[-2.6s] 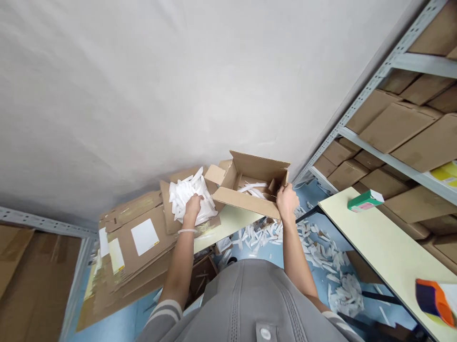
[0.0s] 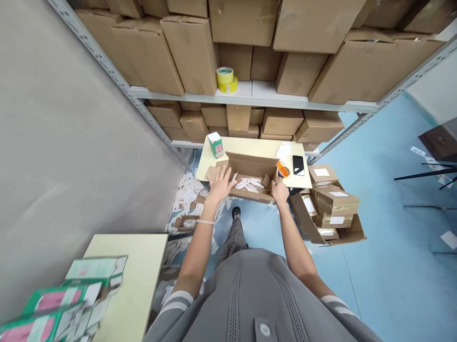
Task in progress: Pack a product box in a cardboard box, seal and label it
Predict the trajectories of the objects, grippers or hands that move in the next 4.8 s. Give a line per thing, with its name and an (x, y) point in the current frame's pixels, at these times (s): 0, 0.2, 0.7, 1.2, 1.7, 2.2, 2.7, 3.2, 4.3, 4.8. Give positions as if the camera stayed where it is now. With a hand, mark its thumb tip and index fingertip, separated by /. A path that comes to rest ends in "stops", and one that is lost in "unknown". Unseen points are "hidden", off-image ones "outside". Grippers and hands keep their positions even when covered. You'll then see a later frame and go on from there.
brown cardboard shipping box: (247, 179) (249, 166) (247, 166) (247, 162) (249, 159) (248, 159) (248, 158) (250, 153) stops
green and pink product box: (216, 145) (216, 145) (216, 145) (216, 145) (216, 145) (216, 145) (210, 139) (234, 147) (248, 163) (248, 163)
left hand: (236, 181)/(231, 168) (239, 173)/(233, 161) (244, 168)/(238, 155) (245, 164)/(240, 153) (235, 152)/(229, 143) (217, 144)/(219, 135) (209, 136)/(208, 129) (224, 141)/(219, 135) (246, 160)/(243, 161) (245, 161)/(242, 161)
right hand: (274, 182)/(277, 180) (273, 170)/(276, 169) (272, 160)/(273, 161) (272, 156)/(274, 156) (268, 159)/(275, 152) (264, 163)/(269, 154) (264, 163)/(268, 154) (258, 153)/(258, 150) unknown

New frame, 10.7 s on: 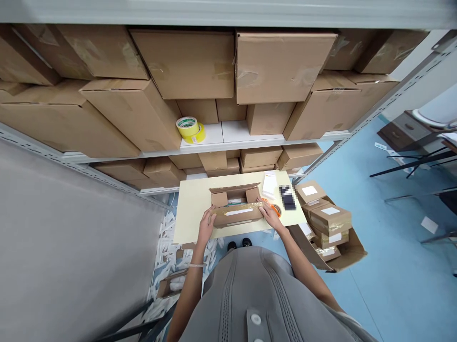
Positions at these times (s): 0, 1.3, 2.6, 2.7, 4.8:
orange and blue tape dispenser: (272, 208) (272, 208) (270, 207) (270, 207) (246, 201)
left hand: (215, 214)/(216, 207) (215, 215)/(207, 206) (244, 215)/(240, 202) (244, 215)/(240, 202) unknown
right hand: (260, 207)/(255, 200) (243, 198)/(241, 186) (268, 212)/(269, 210) (267, 213)/(267, 211) (255, 183)/(263, 194)

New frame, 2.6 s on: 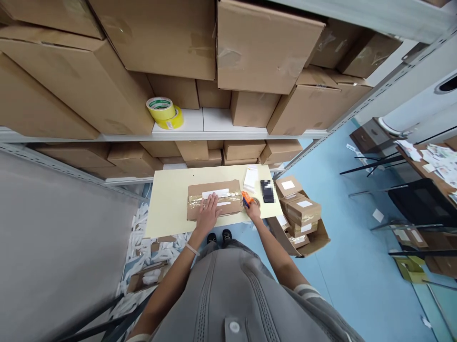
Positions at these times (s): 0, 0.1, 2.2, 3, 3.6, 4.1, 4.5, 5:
orange and blue tape dispenser: (249, 201) (249, 201) (227, 194) (226, 194) (218, 195) stops
right hand: (247, 206)/(248, 204) (246, 207)/(247, 205) (235, 177)/(242, 188) (234, 180)/(238, 191) (226, 181)/(231, 190) stops

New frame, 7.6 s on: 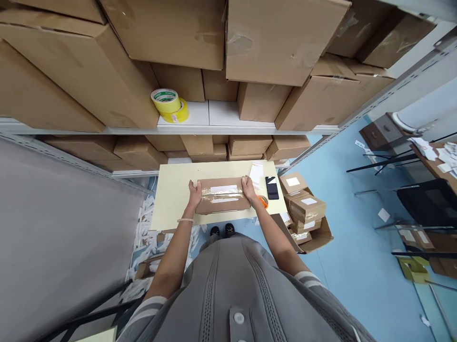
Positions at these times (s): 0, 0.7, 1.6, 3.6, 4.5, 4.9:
brown cardboard shipping box: (222, 195) (223, 194) (223, 195) (207, 206) (204, 200) (207, 209)
left hand: (199, 182)/(191, 180) (198, 183)/(199, 181) (212, 189)/(196, 182) (171, 216)/(188, 221) (174, 215)/(183, 210) (167, 221)/(188, 216)
right hand: (246, 178)/(246, 175) (247, 179)/(244, 178) (237, 189)/(246, 185) unknown

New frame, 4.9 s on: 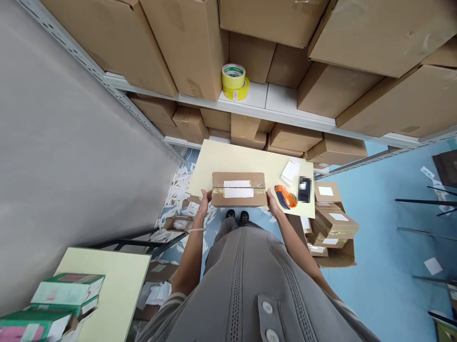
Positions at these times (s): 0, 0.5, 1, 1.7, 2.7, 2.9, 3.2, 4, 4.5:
brown cardboard shipping box: (239, 189) (235, 185) (233, 178) stops
left hand: (204, 188)/(220, 190) (219, 182)/(218, 181) (215, 175)/(216, 175) stops
right hand: (269, 187)/(256, 191) (258, 181)/(256, 182) (255, 175)/(255, 176) (255, 177)/(256, 176) (259, 176)/(256, 179) stops

